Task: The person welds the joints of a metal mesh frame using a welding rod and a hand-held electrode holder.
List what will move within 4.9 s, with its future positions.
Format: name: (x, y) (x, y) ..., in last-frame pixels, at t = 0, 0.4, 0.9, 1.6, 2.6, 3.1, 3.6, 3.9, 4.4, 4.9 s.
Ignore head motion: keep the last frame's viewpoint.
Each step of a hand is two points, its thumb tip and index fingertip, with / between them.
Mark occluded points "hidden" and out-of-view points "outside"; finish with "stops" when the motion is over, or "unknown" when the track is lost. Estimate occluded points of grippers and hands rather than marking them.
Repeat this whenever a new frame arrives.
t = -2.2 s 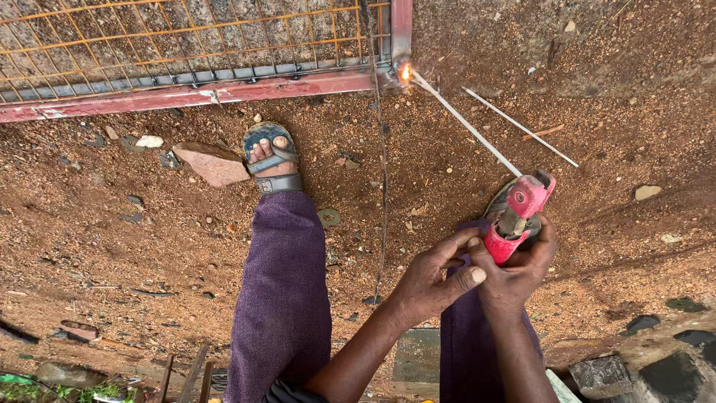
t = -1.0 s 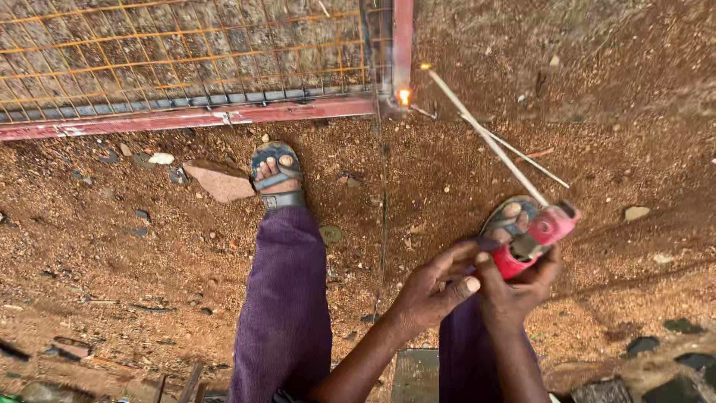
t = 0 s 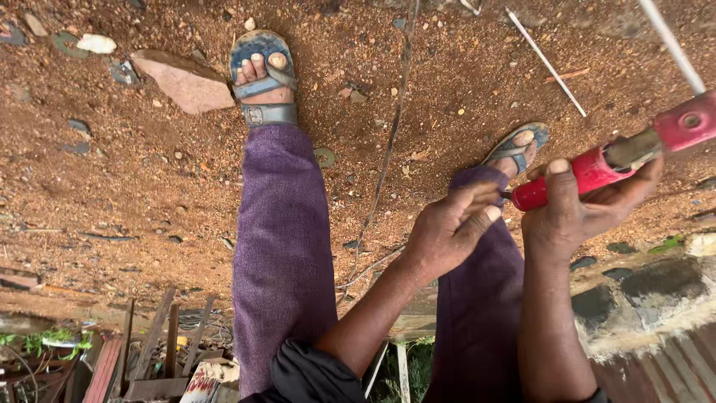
red electrode holder with clamped welding rod: (626, 154) (587, 98) (569, 97) (569, 101) (570, 102) (572, 102) (568, 102) (575, 111) (564, 93) (559, 97)
left hand: (496, 211)/(497, 186) (521, 205)/(501, 144) (531, 184)/(503, 124) (535, 180)/(506, 128) (539, 184)/(514, 129) (541, 184)/(518, 129) (538, 186)/(515, 129) (540, 184)/(517, 125) (536, 181)/(507, 115) (539, 185)/(503, 122)
right hand: (555, 164)/(650, 147) (527, 126)/(614, 103) (520, 123)/(607, 85) (519, 125)/(602, 89) (522, 129)/(604, 88) (526, 128)/(605, 88) (523, 127)/(602, 87) (525, 127)/(607, 91) (513, 123)/(595, 86) (514, 123)/(595, 84)

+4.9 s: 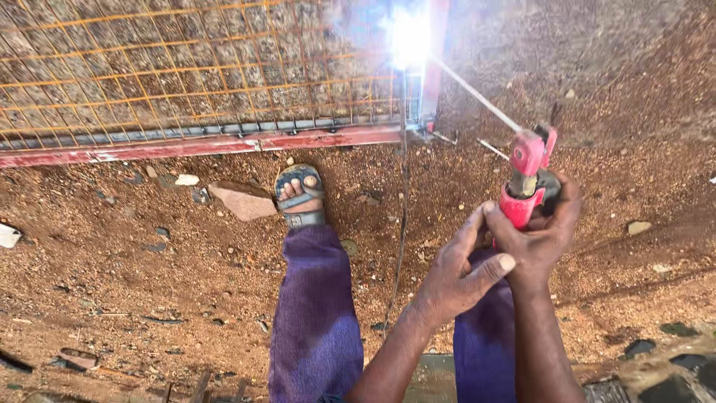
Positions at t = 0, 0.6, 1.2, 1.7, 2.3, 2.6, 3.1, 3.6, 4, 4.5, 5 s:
red electrode holder with clamped welding rod: (524, 185) (520, 185) (524, 181) (444, 215) (509, 208) (501, 204) (494, 210) (460, 232) (488, 217) (496, 210) (495, 204)
left hand: (510, 261)/(483, 204) (511, 258)/(483, 203) (505, 268)/(477, 204) (419, 234)/(445, 209) (469, 253)/(485, 218) (471, 256)/(487, 219) (474, 265)/(489, 225) (448, 253)/(480, 227) (456, 262)/(480, 216) (472, 260)/(487, 215) (467, 261)/(484, 213)
right hand: (491, 205)/(549, 174) (490, 204)/(549, 175) (488, 207)/(546, 176) (452, 222)/(477, 208) (481, 240)/(541, 205) (476, 232)/(538, 201) (471, 236)/(530, 200) (462, 255)/(500, 210) (469, 239)/(533, 197) (478, 237)/(539, 197) (477, 232)/(536, 187)

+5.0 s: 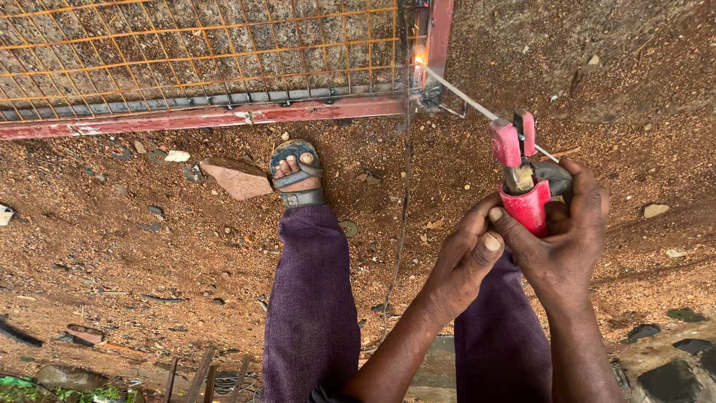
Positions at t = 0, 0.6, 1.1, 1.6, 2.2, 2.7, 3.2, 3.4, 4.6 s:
red electrode holder with clamped welding rod: (519, 179) (523, 175) (526, 172) (525, 172) (538, 188) (538, 135) (525, 135) stops
left hand: (490, 239)/(505, 190) (492, 239)/(507, 189) (490, 241)/(504, 190) (490, 241)/(505, 190) (496, 242)/(507, 188) (494, 255)/(491, 189) (499, 261)/(495, 196) (501, 255)/(491, 194) (509, 257)/(497, 196)
right hand: (497, 210)/(564, 161) (499, 207)/(563, 157) (503, 204)/(562, 156) (503, 204)/(564, 154) (498, 197)/(580, 170) (497, 153)/(576, 128) (490, 149)/(569, 115) (490, 152)/(563, 116) (492, 154)/(565, 120)

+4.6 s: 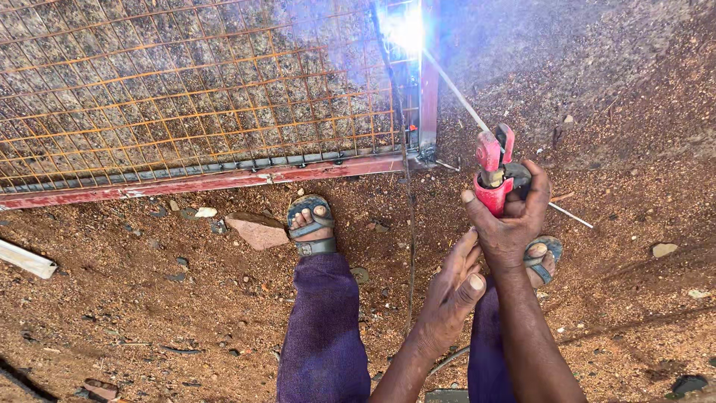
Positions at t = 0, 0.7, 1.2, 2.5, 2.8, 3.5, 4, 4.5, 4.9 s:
red electrode holder with clamped welding rod: (492, 176) (490, 175) (644, 263) (517, 183) (528, 173) (477, 96) (473, 92) (447, 107) (415, 116)
left hand: (474, 280)/(474, 230) (474, 282)/(472, 230) (471, 252)/(465, 228) (495, 286)/(472, 242) (438, 239)/(435, 208) (453, 242)/(452, 232) (458, 156)/(443, 149) (442, 91)/(441, 109) (443, 93)/(435, 111)
right hand: (468, 195)/(525, 163) (467, 192)/(522, 160) (591, 271)/(673, 262) (492, 202)/(541, 185) (502, 193)/(553, 175) (446, 119)/(510, 86) (444, 118)/(504, 86) (418, 132)/(477, 79) (425, 154)/(439, 118)

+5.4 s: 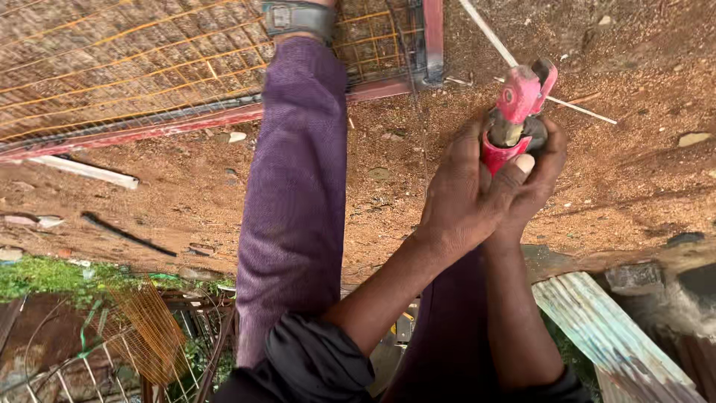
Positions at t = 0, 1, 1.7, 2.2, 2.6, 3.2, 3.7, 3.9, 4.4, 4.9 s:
red electrode holder with clamped welding rod: (508, 131) (504, 119) (506, 119) (509, 122) (508, 120) (509, 116) (527, 101) (520, 90) (504, 84) (503, 79)
left hand: (525, 163)/(490, 110) (526, 163)/(486, 119) (529, 164)/(490, 122) (531, 166)/(494, 120) (533, 166)/(496, 120) (531, 164)/(497, 123) (534, 152)/(489, 95) (530, 149)/(481, 94) (525, 142)/(470, 91) (522, 141)/(467, 90)
right hand: (514, 148)/(539, 124) (484, 148)/(538, 114) (482, 147)/(536, 115) (485, 150)/(537, 118) (500, 145)/(541, 118) (483, 146)/(535, 114) (495, 122)/(552, 93) (491, 114)/(548, 80) (474, 113)/(532, 73) (473, 113)/(534, 71)

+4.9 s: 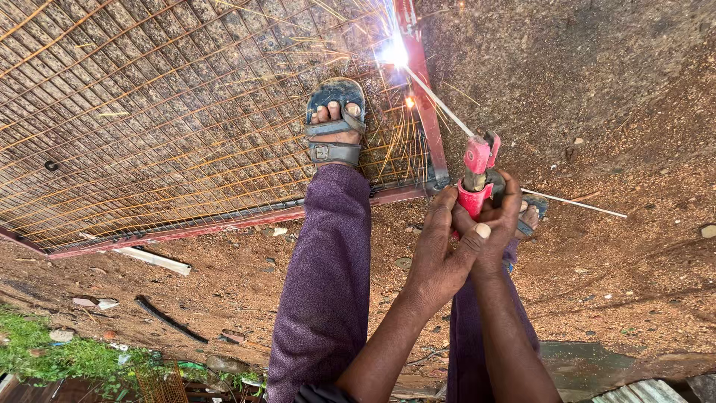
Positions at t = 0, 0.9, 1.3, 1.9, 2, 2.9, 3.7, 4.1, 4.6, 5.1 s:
red electrode holder with clamped welding rod: (474, 180) (492, 170) (442, 189) (486, 184) (482, 183) (478, 182) (481, 180) (501, 179) (514, 128) (493, 125)
left hand: (487, 228)/(448, 188) (450, 225)/(434, 196) (449, 242)/(450, 215) (491, 241)/(458, 193) (492, 239)/(457, 191) (498, 237)/(455, 190) (494, 240)/(458, 195) (488, 233)/(457, 189) (458, 229)/(445, 176) (474, 230)/(456, 177)
right hand: (457, 203)/(501, 172) (453, 199)/(490, 169) (461, 203)/(466, 178) (462, 208)/(513, 179) (461, 207)/(512, 177) (461, 206)/(507, 174) (464, 206)/(506, 171) (474, 199)/(521, 172) (478, 170)/(565, 123) (466, 166)/(531, 126)

